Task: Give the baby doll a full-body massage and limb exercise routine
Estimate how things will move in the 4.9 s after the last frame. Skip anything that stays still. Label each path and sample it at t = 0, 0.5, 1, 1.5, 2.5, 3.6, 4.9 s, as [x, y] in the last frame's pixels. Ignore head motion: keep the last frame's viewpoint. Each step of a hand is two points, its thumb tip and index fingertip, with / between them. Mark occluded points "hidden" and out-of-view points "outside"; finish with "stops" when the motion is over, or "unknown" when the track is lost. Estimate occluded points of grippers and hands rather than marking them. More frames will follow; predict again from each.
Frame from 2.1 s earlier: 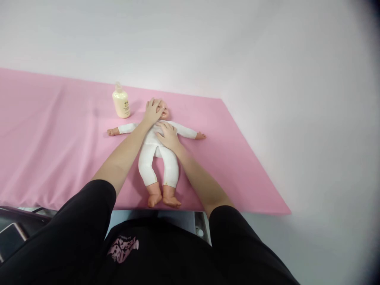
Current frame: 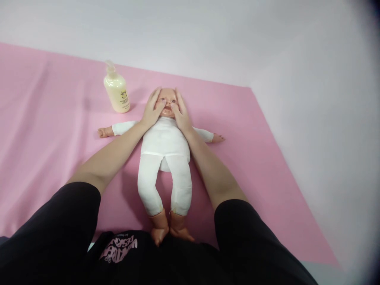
right hand: [171, 102]/[174, 89] [171, 100]/[174, 88] [170, 99]/[173, 86] [171, 100]/[173, 89] [171, 99]/[176, 87] [171, 100]/[175, 88] [179, 97]/[176, 91]

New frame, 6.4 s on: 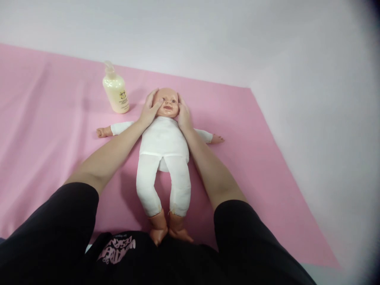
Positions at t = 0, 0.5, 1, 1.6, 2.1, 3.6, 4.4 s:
left hand: [160, 100]/[159, 89] [165, 107]/[160, 89] [163, 105]/[160, 89] [164, 105]/[160, 89] [164, 104]/[161, 89] [163, 103]/[160, 89] [156, 98]/[158, 90]
right hand: [177, 97]/[176, 91] [169, 99]/[177, 90] [171, 99]/[177, 91] [171, 98]/[177, 91] [178, 96]/[177, 91] [175, 96]/[176, 91] [178, 98]/[176, 91]

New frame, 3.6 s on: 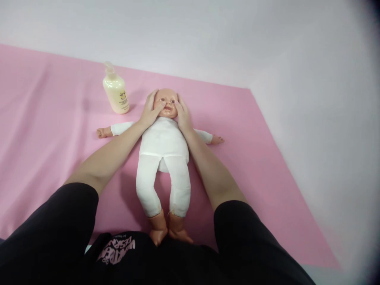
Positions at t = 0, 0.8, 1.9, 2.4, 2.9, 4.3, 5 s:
left hand: [163, 104]/[160, 89] [156, 98]/[158, 90] [165, 107]/[159, 90] [164, 105]/[161, 90] [163, 104]/[160, 90] [163, 104]/[160, 89] [156, 97]/[159, 90]
right hand: [175, 97]/[176, 91] [178, 98]/[176, 92] [168, 101]/[176, 92] [171, 98]/[176, 90] [175, 95]/[176, 92] [172, 98]/[177, 90] [180, 97]/[175, 92]

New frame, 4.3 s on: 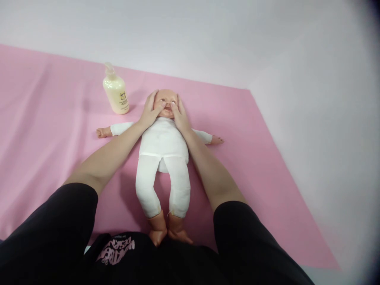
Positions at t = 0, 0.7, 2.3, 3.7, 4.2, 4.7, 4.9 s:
left hand: [163, 104]/[160, 90] [156, 98]/[159, 91] [162, 104]/[158, 91] stops
right hand: [172, 98]/[176, 91] [180, 98]/[175, 93] unknown

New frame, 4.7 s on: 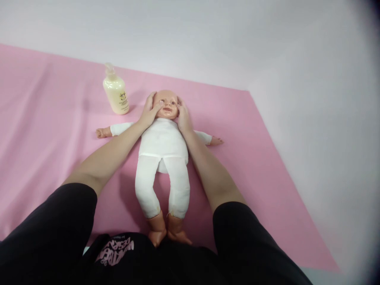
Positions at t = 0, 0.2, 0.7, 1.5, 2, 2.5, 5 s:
left hand: [161, 103]/[157, 92] [160, 103]/[157, 92] [159, 104]/[157, 92] [157, 99]/[158, 92] [154, 98]/[157, 93] [159, 101]/[158, 92] [154, 98]/[157, 93]

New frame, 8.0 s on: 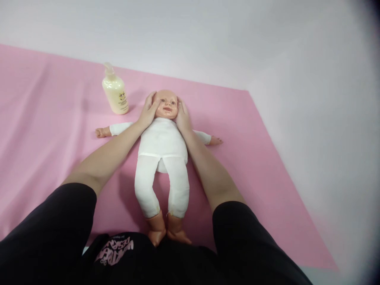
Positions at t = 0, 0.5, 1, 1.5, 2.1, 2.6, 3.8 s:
left hand: [158, 100]/[157, 92] [152, 99]/[156, 92] [165, 108]/[157, 91] [166, 107]/[158, 91] [158, 100]/[157, 92] [152, 98]/[156, 92] [162, 104]/[157, 91]
right hand: [179, 99]/[174, 95] [179, 98]/[173, 95] [168, 101]/[174, 92] [166, 104]/[173, 95] [179, 98]/[174, 95] stops

